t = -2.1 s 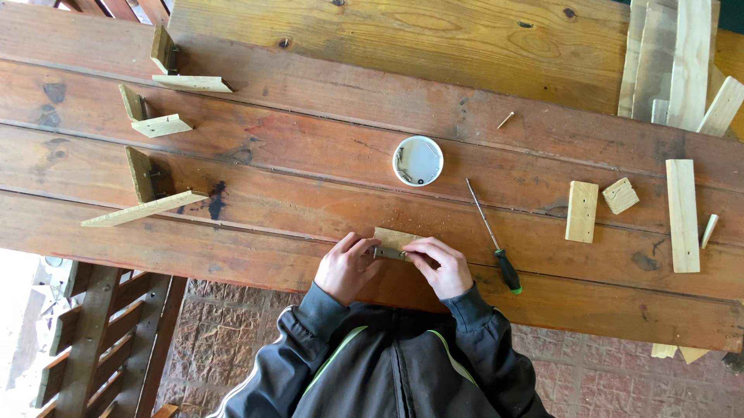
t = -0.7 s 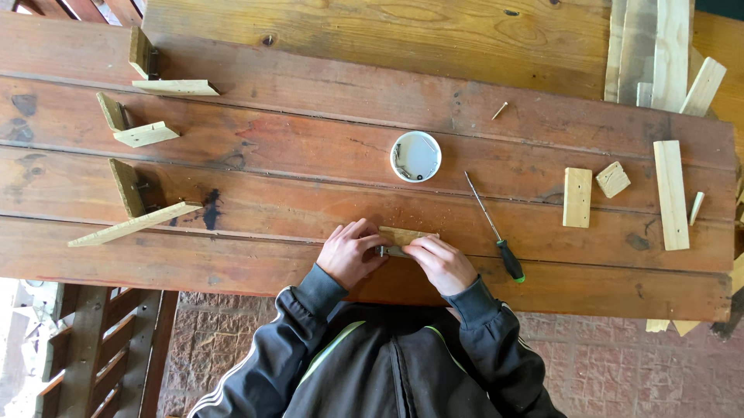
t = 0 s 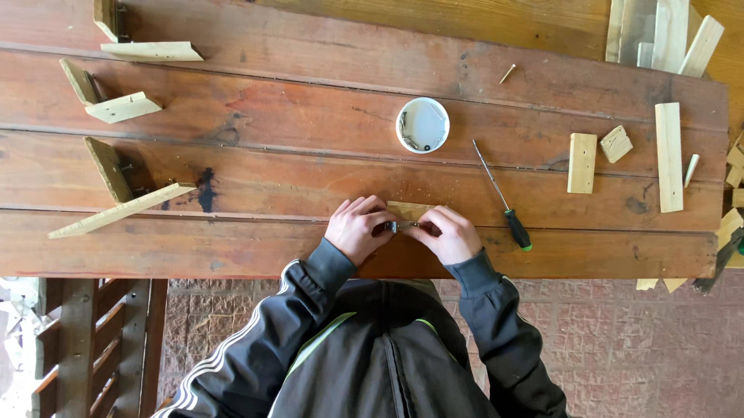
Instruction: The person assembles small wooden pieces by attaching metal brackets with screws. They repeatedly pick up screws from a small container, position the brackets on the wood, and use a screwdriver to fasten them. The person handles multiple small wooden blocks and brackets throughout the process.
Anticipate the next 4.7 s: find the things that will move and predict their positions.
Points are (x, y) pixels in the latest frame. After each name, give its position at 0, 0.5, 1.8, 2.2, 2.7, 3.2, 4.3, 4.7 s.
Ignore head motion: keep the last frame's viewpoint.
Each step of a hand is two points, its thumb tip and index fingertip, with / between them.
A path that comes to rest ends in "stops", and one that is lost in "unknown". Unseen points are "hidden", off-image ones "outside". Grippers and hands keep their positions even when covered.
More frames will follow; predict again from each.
green and black screwdriver: (508, 210) (508, 210) (507, 215) (546, 227) (494, 216) (489, 215) (461, 237) (458, 230)
small rectangular wooden block: (407, 214) (411, 214) (418, 220) (422, 219) stops
left hand: (394, 231)/(390, 222) (394, 232)/(391, 222) (410, 233)/(418, 193) stops
right hand: (408, 228)/(420, 223) (416, 228)/(418, 227) (504, 233)/(522, 206) (554, 226)/(593, 197) (502, 217)/(517, 178) (501, 218)/(512, 180) (450, 240)/(463, 222) (475, 236)/(469, 211)

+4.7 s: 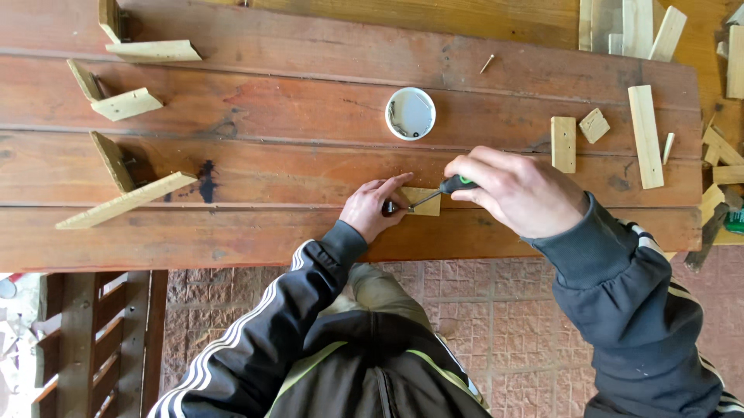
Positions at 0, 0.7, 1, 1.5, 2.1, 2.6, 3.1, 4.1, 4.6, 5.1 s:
green and black screwdriver: (445, 188) (448, 194) (443, 196) (441, 198) (444, 204) (559, 211) (524, 218) stops
left hand: (405, 214)/(411, 175) (406, 213)/(411, 177) (406, 214)/(411, 178) (405, 213)/(412, 178) (407, 215)/(412, 179) (411, 234)/(415, 173) (401, 115)/(397, 114) (393, 123)/(394, 117) (398, 112)/(400, 110) (400, 112)/(399, 111)
right hand: (463, 198)/(455, 174) (450, 204)/(444, 172) (465, 202)/(454, 196) (455, 204)/(453, 193) (451, 214)/(452, 194) (562, 220)/(574, 210) (522, 228)/(538, 219) (520, 228)/(531, 214) stops

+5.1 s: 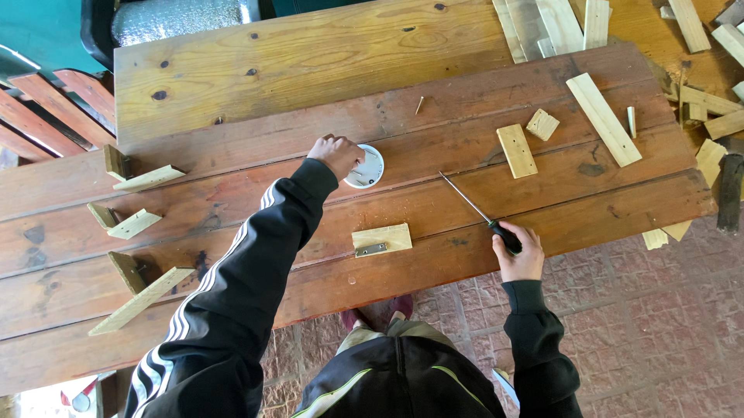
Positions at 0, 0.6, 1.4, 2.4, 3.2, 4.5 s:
small rectangular wooden block: (381, 240) (381, 240) (381, 240) (364, 242) (374, 236) (371, 236)
left hand: (356, 163)/(355, 163) (356, 168)/(357, 163) (362, 247)/(368, 232) (367, 260)/(361, 238) (364, 260)/(356, 245) (365, 259)/(359, 247)
right hand: (493, 236)/(500, 222) (493, 236)/(499, 221) (418, 241)/(417, 229) (367, 254)/(369, 248) (364, 255)/(368, 253) (363, 256)/(365, 246)

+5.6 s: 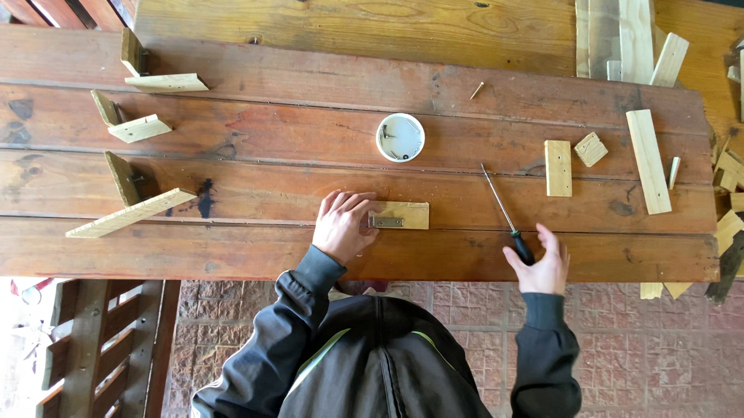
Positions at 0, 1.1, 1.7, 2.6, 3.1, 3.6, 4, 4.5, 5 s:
green and black screwdriver: (514, 231) (408, 207) (387, 205) (365, 213) (355, 215) (338, 233) (330, 231) (316, 234) (442, 257)
right hand: (506, 252)/(538, 226) (426, 198)/(439, 183) (400, 209)/(403, 183) (398, 223)/(391, 194) (396, 223)/(384, 197) (357, 231)/(385, 212) (393, 215)/(372, 192) (373, 219)/(373, 190) (524, 209)/(532, 205)

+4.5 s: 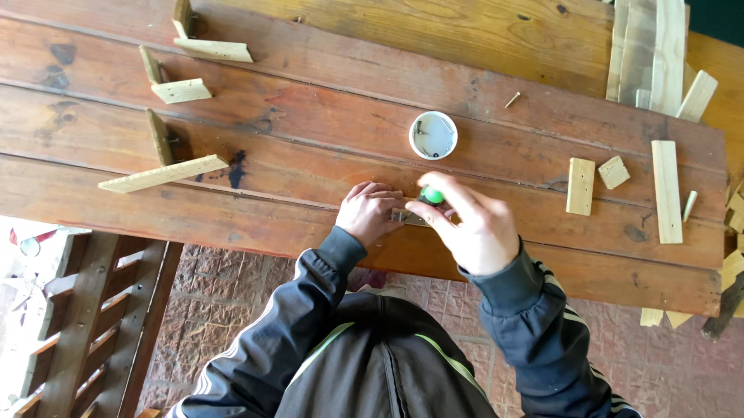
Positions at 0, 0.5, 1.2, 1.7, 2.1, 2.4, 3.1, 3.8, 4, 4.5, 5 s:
green and black screwdriver: (427, 197) (522, 218) (539, 253) (542, 253) (538, 259) (543, 245) stops
small rectangular wooden block: (413, 214) (421, 213) (343, 210) (262, 203) (326, 220) (377, 229) (366, 236) (371, 250) (390, 237) (402, 232) (407, 234)
metal angle bracket: (400, 216) (406, 219) (317, 211) (224, 207) (294, 209) (370, 191) (395, 208) (397, 224) (412, 221) (418, 222) (424, 223)
small rectangular wooden block: (580, 186) (580, 186) (580, 186) (580, 186) (580, 186) (580, 186) (530, 193) (414, 223) (420, 232) (425, 234) (431, 234)
small metal screw: (422, 221) (422, 221) (342, 210) (253, 198) (323, 215) (380, 219) (381, 243) hidden hidden hidden hidden
small metal screw: (402, 217) (401, 218) (323, 210) (232, 203) (303, 210) (375, 200) (387, 230) hidden hidden hidden hidden
left hand: (403, 226)/(400, 207) (395, 226)/(402, 198) (321, 223)/(300, 206) (234, 216)/(221, 214) (296, 222)/(283, 206) (367, 189)/(367, 187) (382, 200)/(389, 204) (389, 218)/(399, 227) (389, 206)/(388, 210) (410, 248)/(416, 210) (409, 249)/(413, 213)
right hand: (415, 208)/(419, 179) (555, 219)/(563, 217) (537, 271)/(547, 262) (541, 267)/(551, 258) (535, 269)/(552, 259) (560, 228)/(583, 221) (525, 216)/(563, 184) (417, 231)/(416, 224) (432, 218)/(428, 217) (433, 219)/(434, 217) (437, 231)/(438, 216)

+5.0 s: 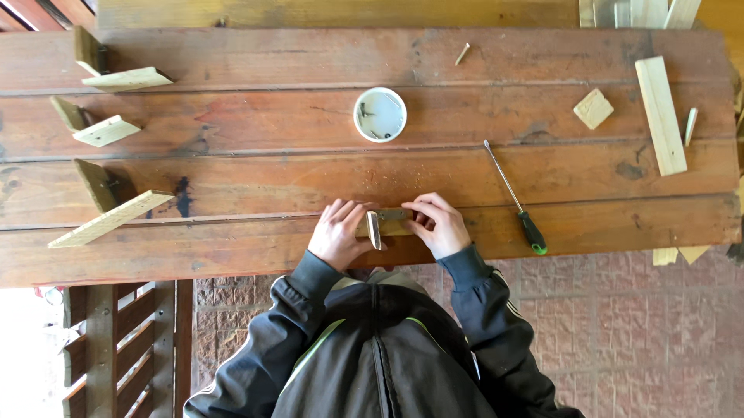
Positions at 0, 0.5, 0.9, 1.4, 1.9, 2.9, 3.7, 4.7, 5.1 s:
green and black screwdriver: (522, 211) (522, 211) (522, 211) (522, 211) (522, 211) (522, 211) (522, 211) (519, 233) (465, 236)
small metal screw: hidden hidden hidden (373, 117) (381, 147) (399, 211) (405, 213) stops
right hand: (405, 219)/(404, 203) (404, 218)/(403, 206) (408, 218)/(406, 209) (377, 119)/(375, 115) (376, 121)/(373, 102) (406, 215)/(400, 212) (402, 213)/(406, 213) (536, 241)/(567, 233) (476, 238)/(505, 230)

